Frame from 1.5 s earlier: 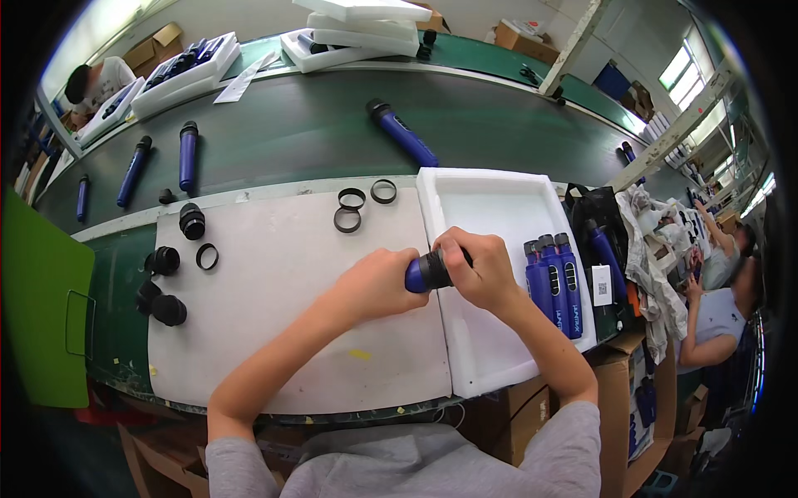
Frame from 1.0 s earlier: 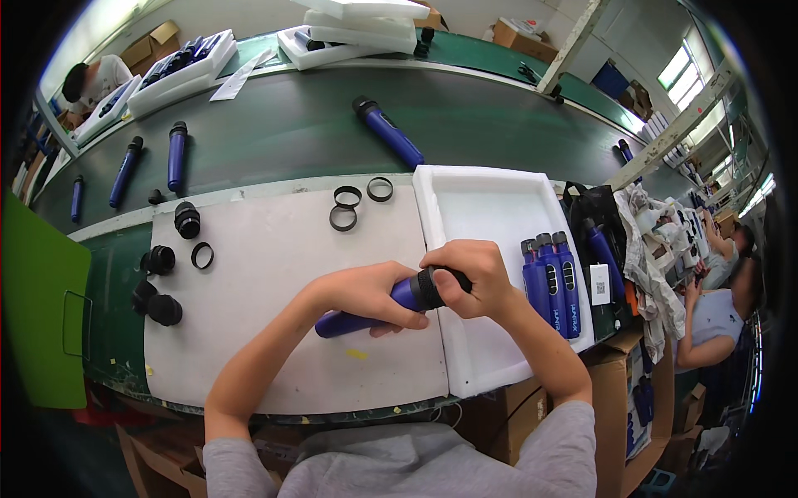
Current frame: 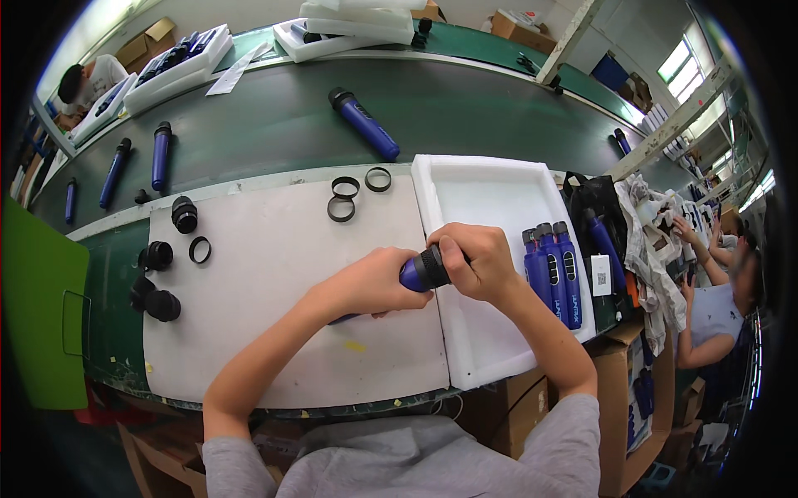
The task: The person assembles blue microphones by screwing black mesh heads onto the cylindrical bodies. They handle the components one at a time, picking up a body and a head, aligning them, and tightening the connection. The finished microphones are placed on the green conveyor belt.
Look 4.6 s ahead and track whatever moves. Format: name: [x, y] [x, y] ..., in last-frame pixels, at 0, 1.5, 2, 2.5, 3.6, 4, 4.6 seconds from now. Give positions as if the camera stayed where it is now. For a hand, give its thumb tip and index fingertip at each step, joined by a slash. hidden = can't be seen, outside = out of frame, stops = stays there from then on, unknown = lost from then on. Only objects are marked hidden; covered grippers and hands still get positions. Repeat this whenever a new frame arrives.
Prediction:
blue microphone with black mesh head: [401, 280] [383, 302] [362, 345] [340, 356] [381, 312] [358, 333] [377, 314]
left hand: [428, 303]/[411, 292] [430, 299]/[417, 283] [441, 310]/[428, 303] [434, 319]/[417, 313] [428, 290]/[417, 274] [432, 315]/[417, 307] [432, 304]/[417, 287]

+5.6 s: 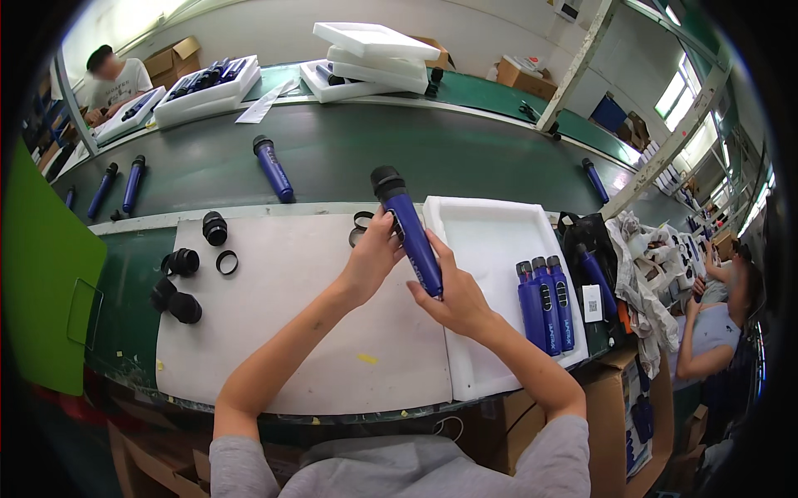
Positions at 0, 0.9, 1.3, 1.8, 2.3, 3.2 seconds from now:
blue microphone with black mesh head: [409, 232] [393, 146] [374, 156] stops
blue microphone body: [530, 306] [530, 306] [530, 306] [519, 294] [328, 235] [347, 256]
black plastic ring: [364, 220] [364, 220] [364, 220] [364, 220] [364, 220] [405, 198]
left hand: [386, 213]/[406, 204] [400, 257]/[385, 227] [388, 256]/[385, 229] [422, 258]/[408, 222] [355, 184]/[351, 201] [395, 240]/[374, 238]
right hand: [413, 286]/[431, 233] [400, 175]/[411, 144] [469, 251]/[480, 251] [515, 277]/[529, 260] [366, 239]/[376, 210] [425, 183]/[408, 195]

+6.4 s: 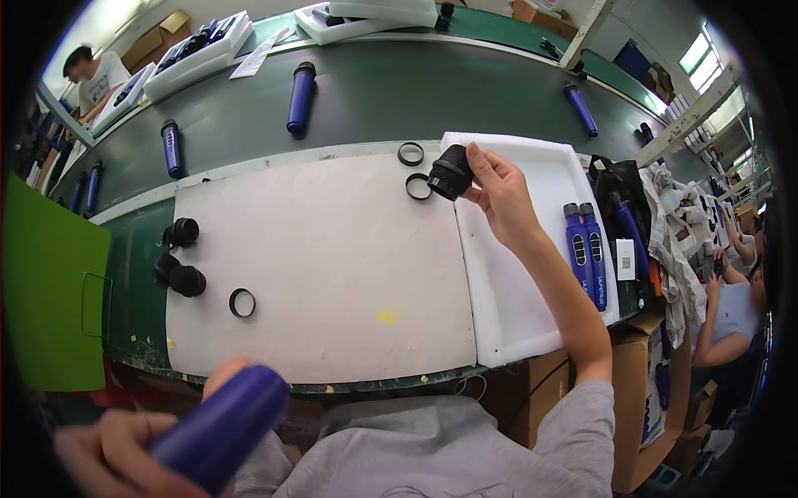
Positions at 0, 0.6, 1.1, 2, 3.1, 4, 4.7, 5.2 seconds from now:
blue microphone body: [206, 438] [390, 208] [390, 209] [393, 211] [367, 225] [363, 230] stops
black mesh microphone head: [451, 172] [454, 166] [447, 173] [439, 183] [434, 189] [433, 192] [434, 194] [439, 202]
right hand: [477, 143]/[455, 153] [482, 161]/[466, 138] [465, 173]/[457, 144] [453, 182]/[444, 156] [447, 183]/[443, 172] [447, 182]/[443, 176] [446, 185]/[445, 178] [451, 191]/[457, 187]

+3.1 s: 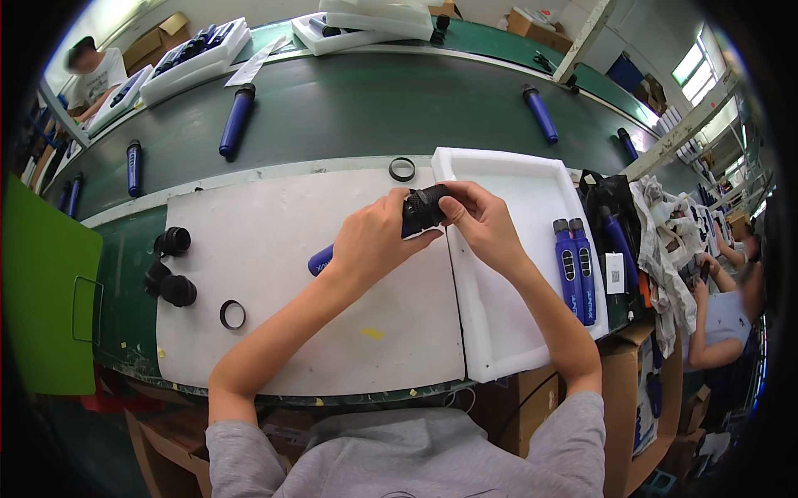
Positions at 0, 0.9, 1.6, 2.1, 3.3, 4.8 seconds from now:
black mesh microphone head: [428, 207] [427, 209] [428, 211] [432, 219] stops
left hand: [429, 232]/[402, 208] [425, 234]/[396, 216] [426, 235]/[396, 217] [429, 243]/[401, 224] stops
right hand: [441, 201]/[437, 189] [441, 200]/[437, 193] [440, 203]/[439, 196] [444, 209]/[450, 205] [450, 219]/[448, 216] [444, 225]/[442, 210]

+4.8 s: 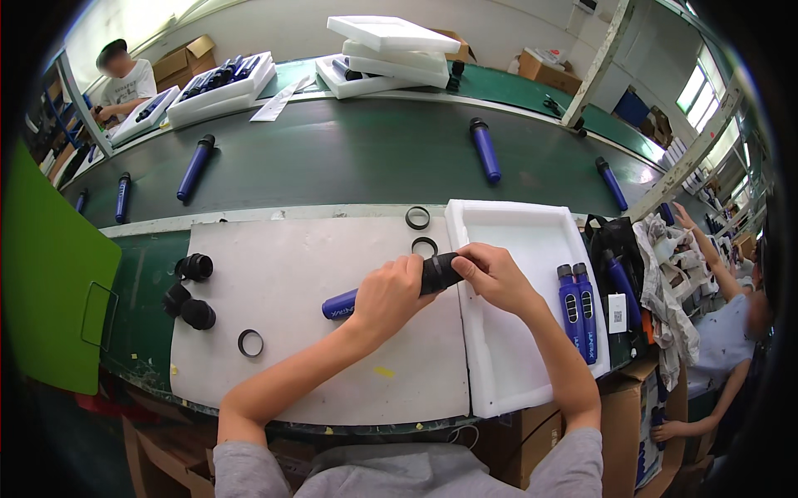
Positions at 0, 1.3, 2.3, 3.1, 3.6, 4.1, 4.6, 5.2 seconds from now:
blue microphone body: [374, 293] [379, 300] [387, 299] [387, 300] [389, 300] [397, 339] [401, 315] [398, 340]
black mesh microphone head: [441, 270] [446, 274] [452, 271] [455, 274] [451, 276] [468, 324] [459, 289] [466, 315]
left hand: [432, 290]/[413, 274] [437, 295]/[416, 279] [437, 309]/[423, 285] [427, 306]/[415, 291] [429, 305]/[417, 295] [440, 361]/[428, 354] [437, 320]/[428, 301] [445, 355]/[432, 350]
right hand: [452, 271]/[451, 257] [453, 278]/[455, 260] [455, 291]/[449, 254] [450, 273]/[453, 266] [442, 275]/[450, 268] [452, 337]/[455, 301] [457, 274]/[458, 281] [463, 305]/[458, 297]

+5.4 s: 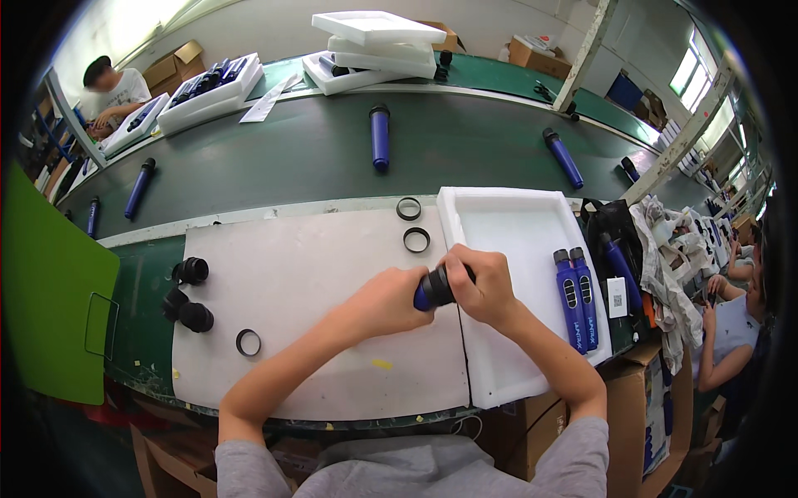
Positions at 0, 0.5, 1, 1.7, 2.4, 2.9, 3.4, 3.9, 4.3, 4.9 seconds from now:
blue microphone body: [390, 309] [385, 329] [385, 316] [383, 328] [382, 332] [388, 331] [397, 270] [401, 258] [406, 253] [431, 217]
black mesh microphone head: [449, 281] [454, 313] [453, 289] [452, 306] [445, 296] [443, 287] [376, 203] [359, 200] [360, 195] [406, 151]
left hand: [434, 317]/[419, 304] [432, 347]/[422, 339] [435, 328]/[423, 316] [434, 342]/[421, 334] [436, 336]/[423, 333] [443, 324]/[425, 323] [379, 210]/[403, 224] [366, 203]/[393, 215] [375, 203]/[393, 213] [392, 241]/[389, 226]
right hand: [449, 265]/[449, 272] [450, 300]/[449, 288] [446, 279]/[451, 276] [448, 294]/[447, 283] [442, 278]/[441, 284] [441, 263]/[444, 274] [420, 280]/[433, 267] [415, 302]/[440, 292] [420, 298]/[445, 290] [430, 253]/[450, 262]

